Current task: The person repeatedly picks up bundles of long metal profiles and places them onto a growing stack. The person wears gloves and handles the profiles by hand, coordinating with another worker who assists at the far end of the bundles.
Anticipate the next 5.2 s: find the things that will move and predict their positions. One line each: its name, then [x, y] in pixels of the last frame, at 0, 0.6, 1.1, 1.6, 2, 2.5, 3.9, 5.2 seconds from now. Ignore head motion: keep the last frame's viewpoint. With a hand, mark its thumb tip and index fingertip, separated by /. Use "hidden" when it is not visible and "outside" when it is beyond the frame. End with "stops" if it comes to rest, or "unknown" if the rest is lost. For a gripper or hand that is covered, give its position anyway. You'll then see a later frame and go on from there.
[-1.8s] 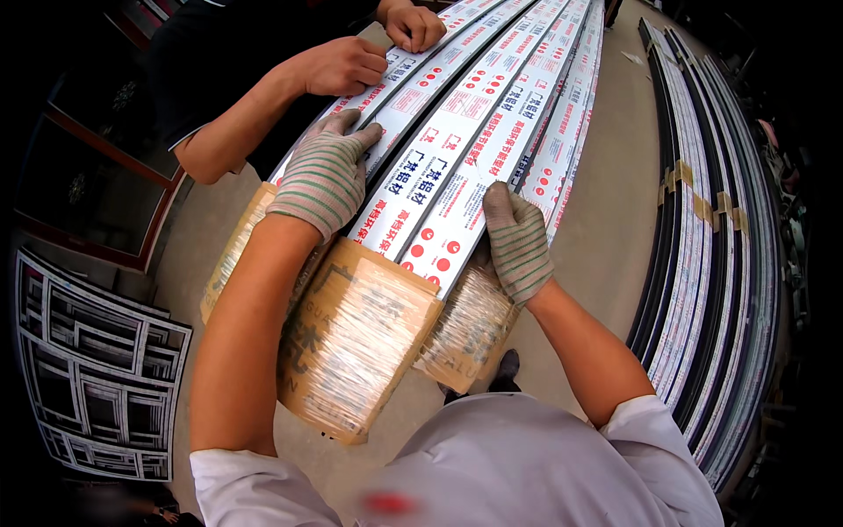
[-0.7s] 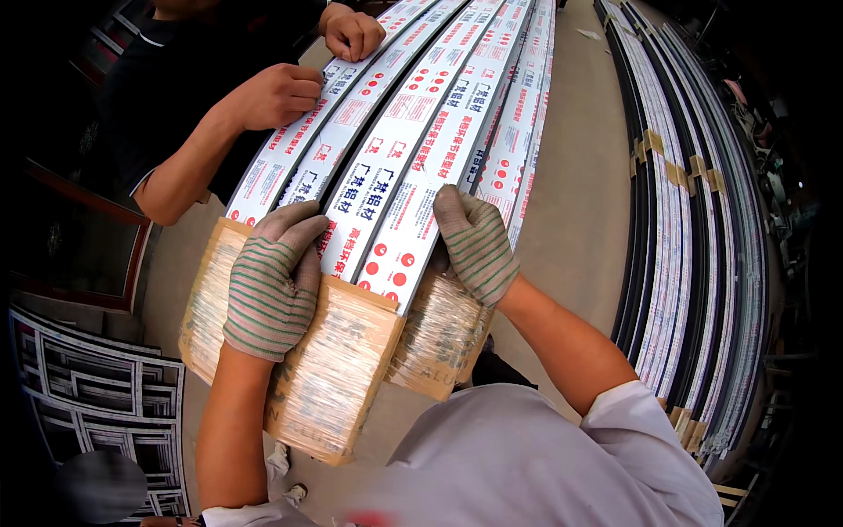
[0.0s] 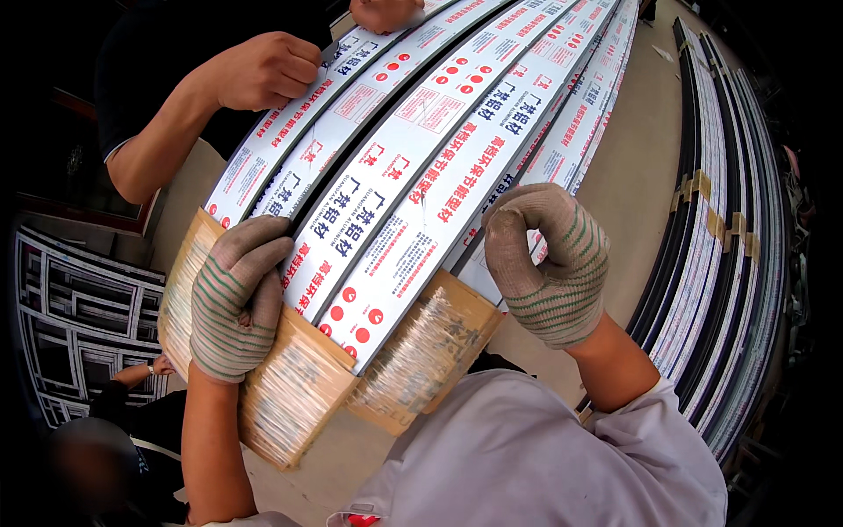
left hand: [270, 269]/[290, 247] [266, 269]/[284, 244] [268, 277]/[278, 251] [269, 282]/[278, 253] [270, 276]/[277, 251] [270, 277]/[276, 253] [260, 276]/[277, 253] [254, 274]/[268, 252]
right hand: [491, 224]/[494, 218] [485, 215]/[453, 189] [486, 228]/[444, 199] [490, 232]/[448, 196] [485, 224]/[446, 192] [485, 226]/[447, 192] [481, 224]/[450, 186] [463, 250]/[431, 223]

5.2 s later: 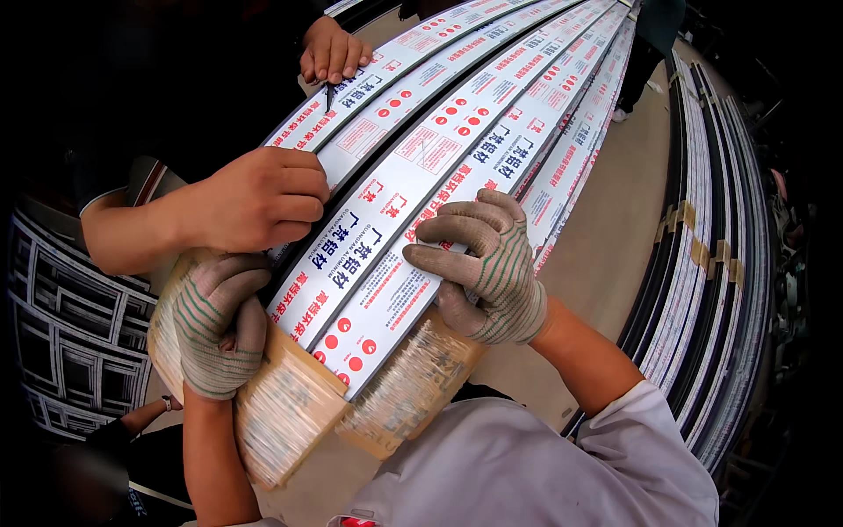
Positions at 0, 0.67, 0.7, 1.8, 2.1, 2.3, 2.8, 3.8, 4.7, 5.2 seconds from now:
left hand: [246, 300]/[262, 279] [246, 301]/[257, 286] [246, 301]/[258, 286] [246, 289]/[255, 273] [241, 288]/[253, 274] [242, 288]/[254, 274] [252, 287]/[263, 275] [214, 297]/[223, 279] [202, 383]/[238, 349] [210, 360]/[246, 331]
right hand: [451, 285]/[421, 259] [435, 288]/[405, 266] [435, 287]/[404, 266] [408, 349]/[397, 308] [387, 395]/[389, 359] [379, 411]/[380, 391] [363, 422]/[358, 411] [363, 433]/[358, 405] [368, 432]/[358, 402] [293, 453]/[306, 431]

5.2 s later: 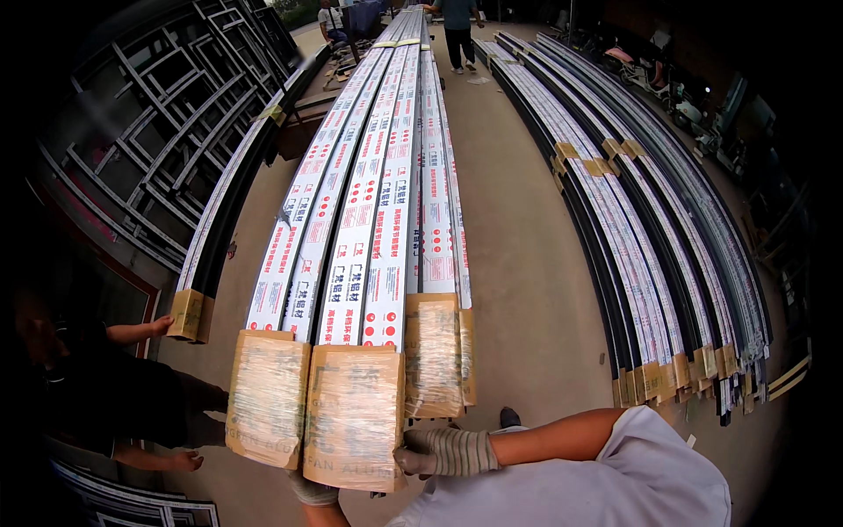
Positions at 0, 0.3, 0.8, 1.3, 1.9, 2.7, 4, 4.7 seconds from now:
long bundle of white-filmed metal profiles with cardboard-wrapped ends: [373, 231] [373, 231] [377, 220] [374, 231] [373, 236] [373, 263] [373, 248] [373, 235]
left hand: [286, 450]/[304, 419] [283, 446]/[308, 414] [282, 447]/[307, 409] [281, 451]/[307, 412] [288, 454]/[310, 413] [282, 457]/[325, 421] [311, 417]/[335, 398] [317, 419]/[334, 394]
right hand: [392, 460]/[394, 457] [389, 436]/[369, 436] [373, 434]/[356, 425] [360, 432]/[353, 428] [367, 429]/[366, 424] [373, 435]/[365, 433] [362, 424]/[360, 416] [370, 420]/[364, 410]

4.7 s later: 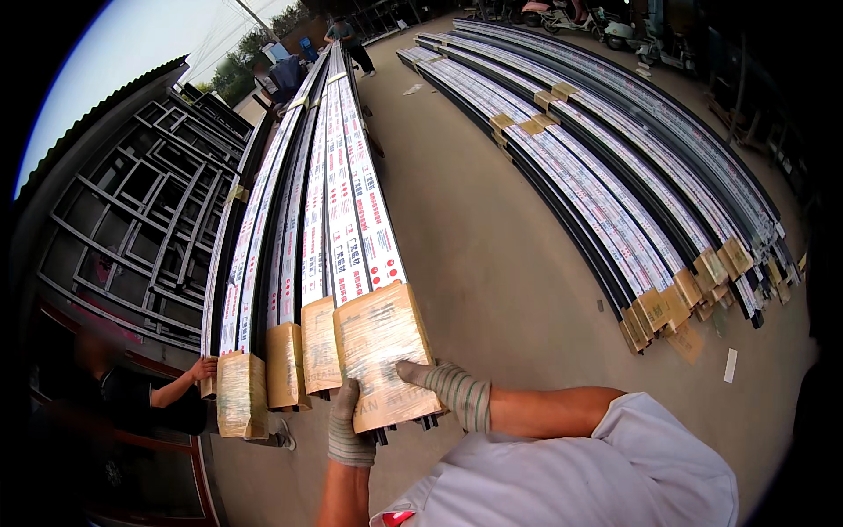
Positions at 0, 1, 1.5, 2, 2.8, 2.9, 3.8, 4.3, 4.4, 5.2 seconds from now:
long bundle of white-filmed metal profiles with cardboard-wrapped ends: [358, 217] [353, 222] [354, 223] [357, 224] [355, 218] [355, 220] [354, 215] [414, 203] [428, 202] [508, 190]
left hand: [350, 383]/[363, 366] [356, 377]/[373, 368] [359, 377]/[371, 367] [359, 377]/[374, 368] [360, 376]/[375, 362] [359, 376]/[374, 362] [367, 370]/[388, 359] [447, 354]/[470, 352] [462, 351]/[481, 351] [544, 317]/[547, 324]
right hand: [399, 362]/[394, 367] [403, 364]/[400, 370] [404, 360]/[399, 368] [406, 358]/[402, 369] [403, 360]/[404, 370] [402, 361]/[402, 372] [406, 362]/[411, 369] [483, 349]/[485, 350] [496, 345]/[496, 347] [573, 308]/[564, 315]

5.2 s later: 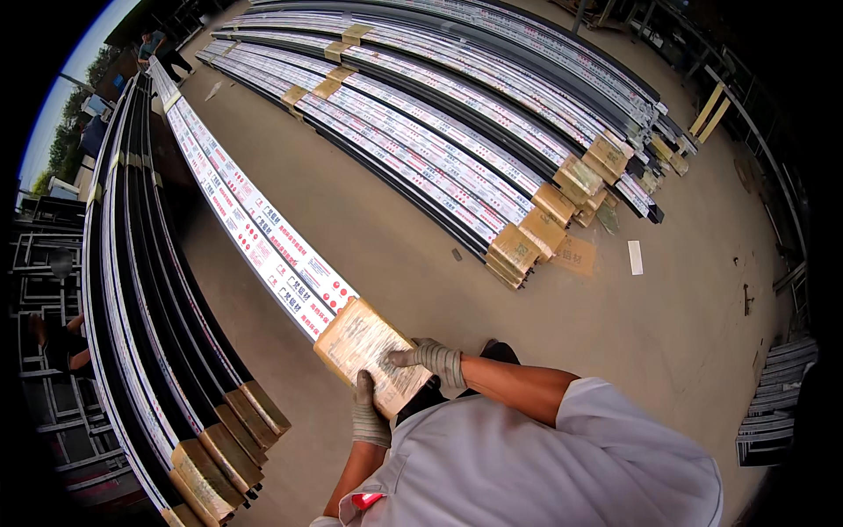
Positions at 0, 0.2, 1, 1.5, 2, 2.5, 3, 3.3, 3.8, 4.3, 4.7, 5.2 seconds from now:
long bundle of white-filmed metal profiles with cardboard-wrapped ends: [261, 244] [294, 216] [433, 172] [487, 174] [446, 163] [448, 152] [447, 167] [438, 169] [430, 190] [415, 225] [422, 239] [426, 248]
left hand: [361, 374]/[376, 363] [391, 343]/[405, 338] [510, 253]/[508, 257] [548, 218]/[545, 225] [535, 233]/[529, 241] [532, 223]/[524, 232] [527, 237]/[516, 248] [524, 230]/[514, 238] [513, 264]/[504, 277] [484, 290]/[474, 297] [478, 291]/[470, 300] [477, 298]/[467, 304]
right hand: [387, 358]/[387, 354] [416, 332]/[410, 323] [523, 241]/[515, 245] [556, 219]/[551, 219] [545, 229]/[540, 231] [542, 220]/[535, 217] [539, 231]/[531, 229] [532, 234]/[527, 232] [524, 264]/[519, 264] [495, 292]/[493, 287] [490, 292]/[489, 287] [487, 298]/[486, 294]

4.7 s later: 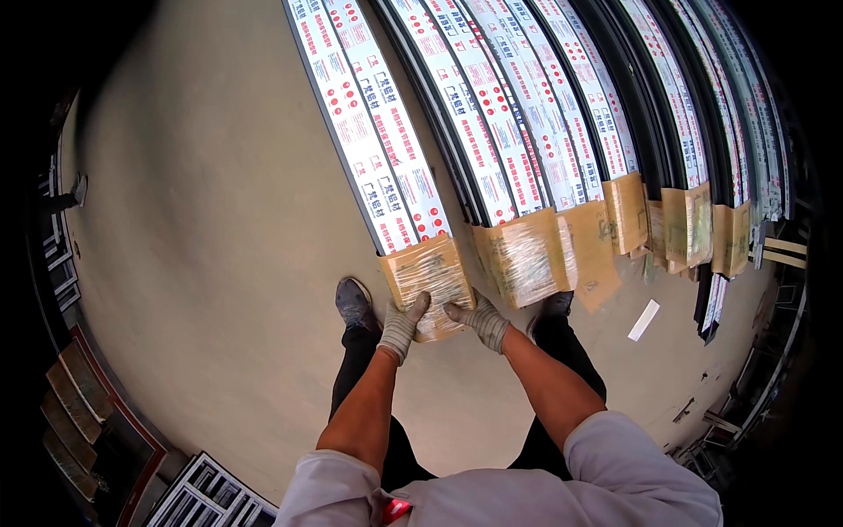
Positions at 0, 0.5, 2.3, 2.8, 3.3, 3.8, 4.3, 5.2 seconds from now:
long bundle of white-filmed metal profiles with cardboard-wrapped ends: [375, 145] [378, 162] [380, 128] [397, 154] [398, 169] stops

